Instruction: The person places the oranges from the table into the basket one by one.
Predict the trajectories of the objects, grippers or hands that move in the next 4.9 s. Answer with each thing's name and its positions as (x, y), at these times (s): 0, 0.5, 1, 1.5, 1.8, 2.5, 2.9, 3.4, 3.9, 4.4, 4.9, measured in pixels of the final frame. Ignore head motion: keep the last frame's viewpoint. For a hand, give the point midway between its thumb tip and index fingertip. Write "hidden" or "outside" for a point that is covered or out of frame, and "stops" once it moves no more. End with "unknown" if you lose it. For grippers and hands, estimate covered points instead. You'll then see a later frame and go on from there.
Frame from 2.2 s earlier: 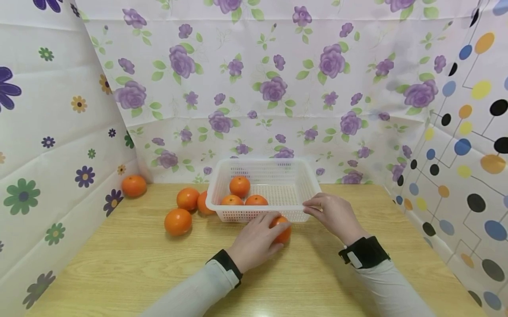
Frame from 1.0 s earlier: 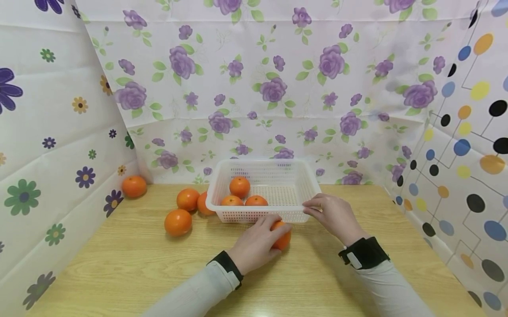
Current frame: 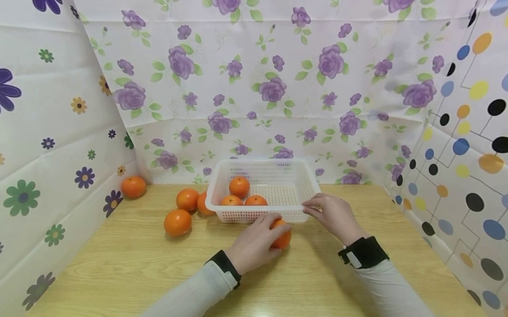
orange: (279, 234) (280, 233) (279, 228) (278, 222) (275, 216) (273, 208) (271, 203) (270, 200) (270, 197) (269, 193) (270, 190)
left hand: (283, 237) (284, 237) (282, 231) (282, 225) (280, 221) (277, 212) (275, 208) (274, 204) (274, 200) (273, 197) (274, 193)

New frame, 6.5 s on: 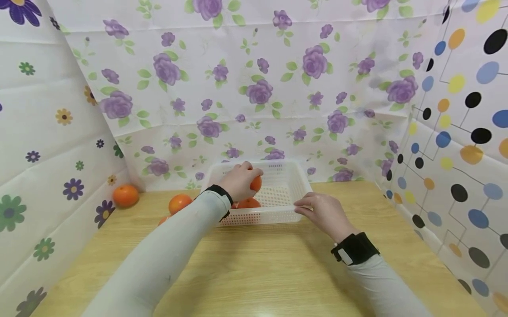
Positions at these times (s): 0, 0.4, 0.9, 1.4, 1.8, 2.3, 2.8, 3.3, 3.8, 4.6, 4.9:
orange: (252, 181) (253, 184) (252, 183) (251, 185) (249, 186) (249, 188) (248, 192) stops

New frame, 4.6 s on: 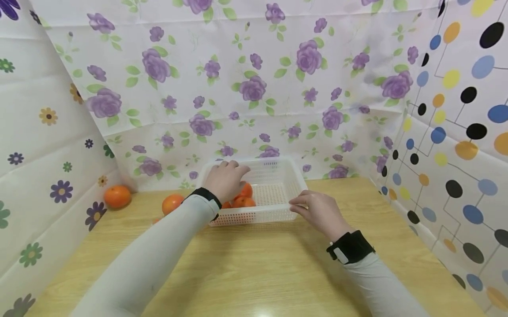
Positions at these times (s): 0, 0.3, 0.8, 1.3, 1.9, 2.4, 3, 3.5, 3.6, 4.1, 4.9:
left hand: (244, 175) (242, 178) (237, 181) (232, 185) (219, 194) (202, 203) (187, 202) (177, 202) (177, 206) (178, 214) (177, 221)

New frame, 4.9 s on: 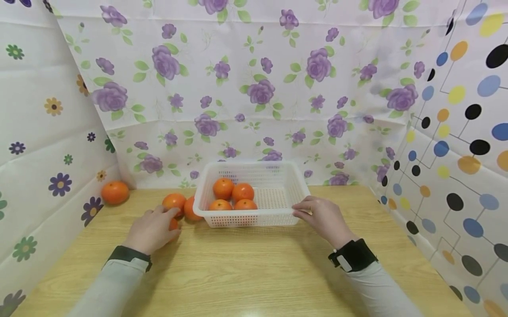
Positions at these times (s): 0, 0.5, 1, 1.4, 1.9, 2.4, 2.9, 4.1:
orange: (165, 229) (165, 229) (166, 229) (166, 229) (167, 229) (167, 228) (167, 223) (177, 208)
left hand: (179, 221) (178, 222) (177, 224) (177, 226) (177, 225) (179, 225) (179, 220) (186, 203)

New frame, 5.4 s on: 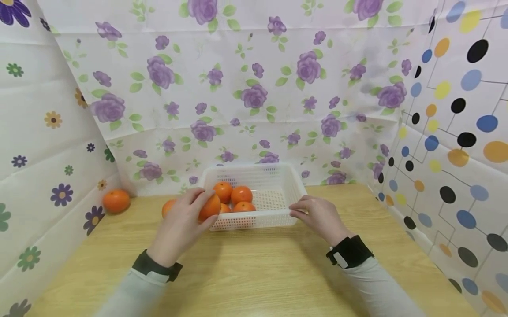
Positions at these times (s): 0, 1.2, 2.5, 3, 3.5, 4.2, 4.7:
orange: (207, 207) (246, 197) (263, 190) (265, 192) (270, 194) (273, 198) (273, 200)
left hand: (215, 203) (251, 195) (268, 186) (271, 187) (274, 189) (276, 193) (277, 196)

